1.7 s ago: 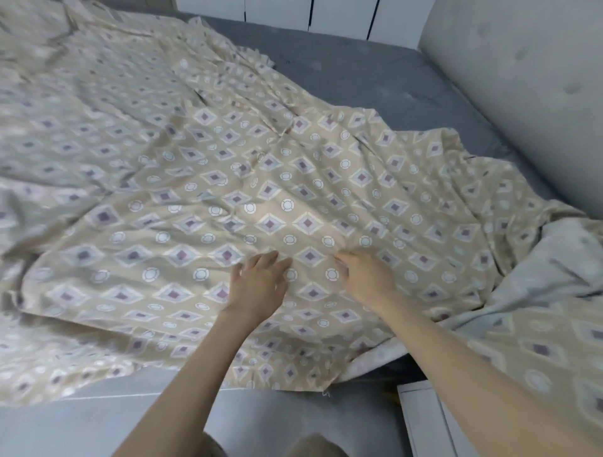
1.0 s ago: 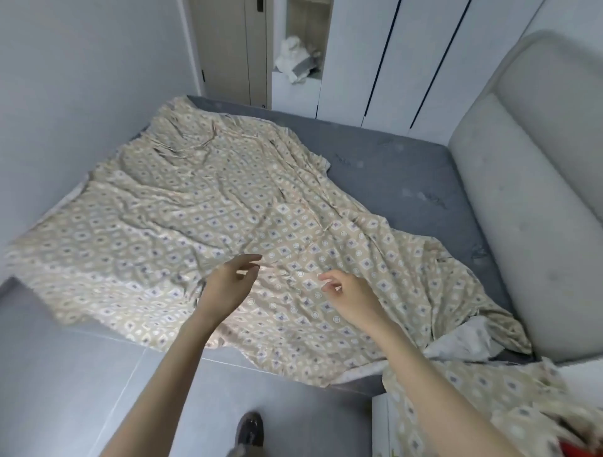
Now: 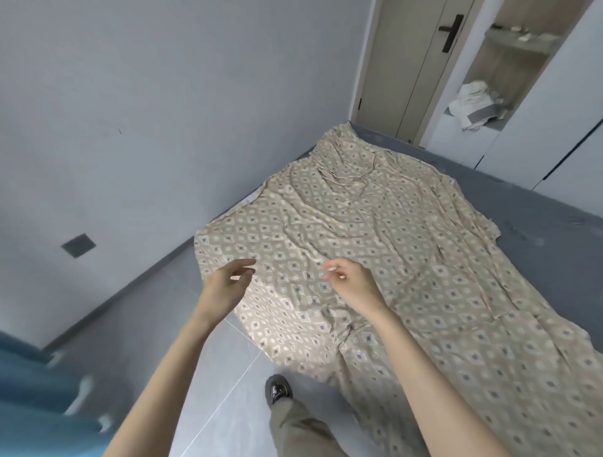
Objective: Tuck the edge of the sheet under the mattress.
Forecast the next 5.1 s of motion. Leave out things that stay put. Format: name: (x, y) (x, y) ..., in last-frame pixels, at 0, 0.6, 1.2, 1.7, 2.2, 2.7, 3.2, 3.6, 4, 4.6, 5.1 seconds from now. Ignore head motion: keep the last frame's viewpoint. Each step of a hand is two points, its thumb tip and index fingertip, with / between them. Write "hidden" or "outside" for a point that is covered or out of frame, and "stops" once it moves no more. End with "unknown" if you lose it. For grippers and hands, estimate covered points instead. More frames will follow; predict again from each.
beige diamond-patterned bed sheet: (400, 273) (400, 273) (400, 273) (400, 273) (400, 273) (400, 273) (400, 273) (333, 224) (327, 217) (322, 215) (309, 216)
left hand: (249, 272)/(258, 261) (190, 168)/(199, 167) (198, 155)/(208, 161) (221, 178)/(231, 185) (249, 196)/(258, 206) (278, 228)/(287, 241) (283, 246)/(292, 257) (283, 239)/(287, 251) (279, 230)/(283, 244) (263, 223)/(268, 236) (251, 224)/(259, 232)
right hand: (329, 272)/(319, 265) (243, 177)/(240, 175) (221, 181)/(225, 178) (221, 216)/(229, 215) (237, 233)/(246, 235) (254, 264)/(265, 270) (267, 275)/(279, 281) (257, 271)/(271, 272) (251, 265)/(265, 265) (246, 255)/(254, 256) (236, 250)/(244, 255)

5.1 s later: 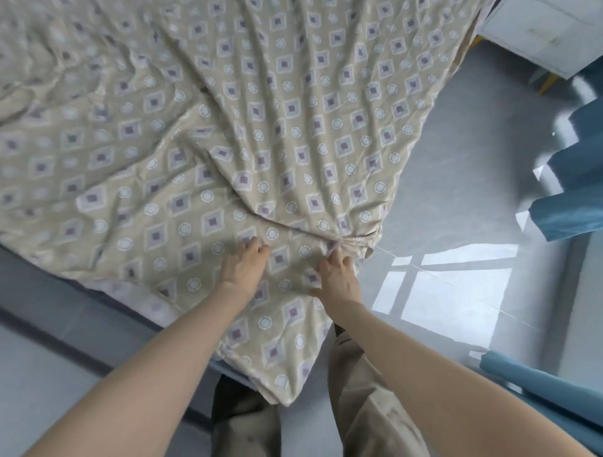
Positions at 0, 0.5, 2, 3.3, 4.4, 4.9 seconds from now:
beige diamond-patterned bed sheet: (226, 118) (236, 125) (192, 168) (86, 231) (168, 204) (158, 201)
left hand: (245, 270)/(262, 247) (247, 279)/(270, 255) (202, 340)/(228, 307) (175, 400)/(183, 384) (168, 315)/(177, 312) (160, 327)/(162, 321)
right hand: (314, 288)/(320, 268) (326, 294)/(309, 283) (270, 362)/(269, 334) (226, 418)/(231, 419) (264, 375)/(272, 367) (268, 389)/(267, 371)

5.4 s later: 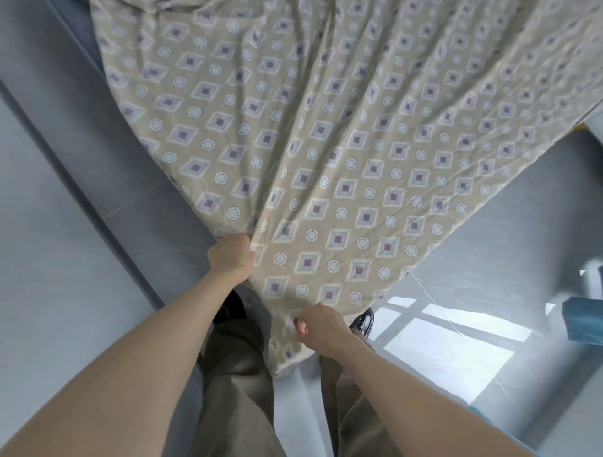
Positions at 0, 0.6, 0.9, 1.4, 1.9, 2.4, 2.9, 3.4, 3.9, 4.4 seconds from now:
beige diamond-patterned bed sheet: (325, 113) (322, 118) (320, 121) (317, 129) (317, 119) (318, 117) (318, 120) (330, 86) (353, 52) (353, 52)
left hand: (249, 248)/(241, 251) (235, 261)/(225, 264) (224, 267)/(219, 270) (222, 276)/(214, 279) (255, 236)/(236, 224) (231, 238)/(236, 233) (207, 258)/(216, 256) (233, 249)/(226, 238) (320, 146)/(318, 163) outside
right hand: (303, 328)/(300, 329) (293, 333)/(288, 332) (287, 343)/(282, 341) (276, 346)/(278, 343) (295, 325)/(291, 320) (294, 325)/(288, 327) (279, 340)/(276, 336) (291, 333)/(293, 327) (456, 213)/(432, 219) outside

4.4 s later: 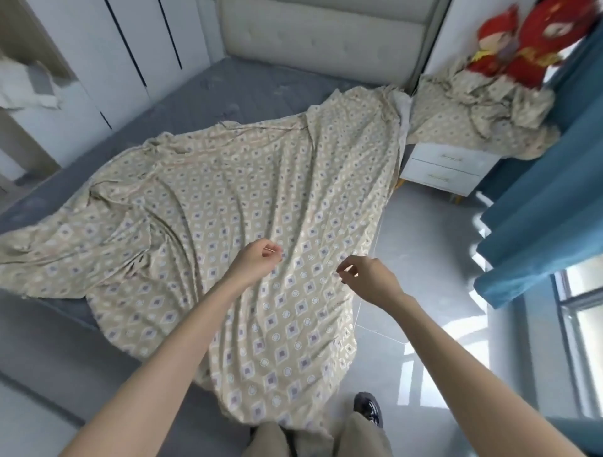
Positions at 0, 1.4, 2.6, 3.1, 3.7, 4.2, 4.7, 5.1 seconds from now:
beige diamond-patterned bed sheet: (250, 221) (250, 221) (263, 248) (265, 254) (266, 256) (261, 258) (251, 264) (253, 268)
left hand: (279, 250)/(282, 249) (304, 410)/(285, 408) (317, 403)/(290, 399) (298, 439)/(284, 438) (304, 429)/(287, 434) (299, 430)/(296, 443) (296, 433)/(286, 438) (288, 438)/(284, 438)
right hand: (343, 270)/(338, 270) (326, 366)/(315, 368) (313, 377)/(303, 382) (318, 397)/(316, 398) (325, 404)/(326, 401) (311, 421)/(313, 400) (305, 418)/(303, 415) (301, 436)/(310, 439)

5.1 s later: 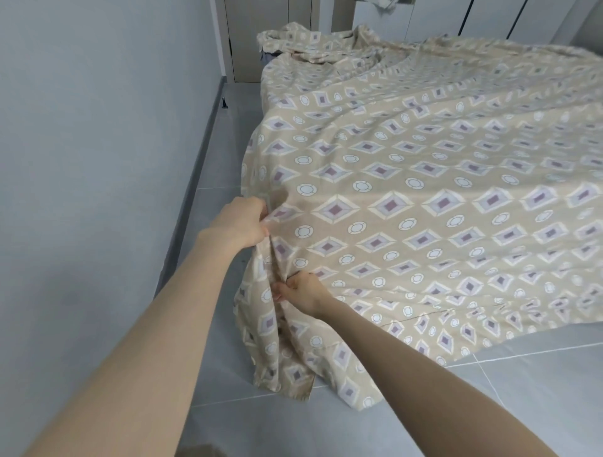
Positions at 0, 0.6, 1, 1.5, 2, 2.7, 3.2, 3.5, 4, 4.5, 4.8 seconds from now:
beige diamond-patterned bed sheet: (415, 151) (410, 154) (393, 158) (397, 157) (408, 157) (469, 140) stops
left hand: (265, 231)/(263, 224) (285, 273)/(267, 253) (269, 271)/(266, 259) (282, 289)/(278, 268) (303, 281)/(285, 273) (294, 140)/(298, 154) unknown
right hand: (276, 284)/(279, 307) (289, 331)/(314, 321) (277, 319)/(283, 324) (304, 337)/(284, 325) (343, 311)/(324, 311) (415, 179)/(385, 193) unknown

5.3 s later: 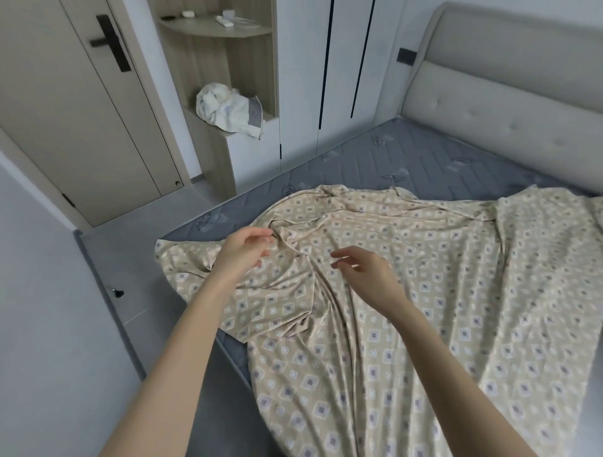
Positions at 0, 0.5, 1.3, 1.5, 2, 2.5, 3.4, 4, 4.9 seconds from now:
beige diamond-patterned bed sheet: (419, 292) (419, 292) (419, 292) (419, 292) (419, 292) (419, 292) (419, 292) (249, 215) (234, 210)
left hand: (265, 237)/(273, 231) (217, 169)/(224, 166) (203, 143)/(208, 143) (202, 134)/(208, 136) (214, 162)/(218, 165) (228, 180)/(230, 185) (224, 231)/(233, 238) (232, 236)/(233, 242) (222, 226)/(223, 232)
right hand: (343, 261)/(331, 254) (282, 203)/(276, 198) (241, 168)/(241, 167) (226, 179)/(230, 180) (197, 211)/(203, 212) (185, 218)/(192, 219) (193, 245)/(199, 257) (196, 255)/(199, 258) (193, 245)/(195, 253)

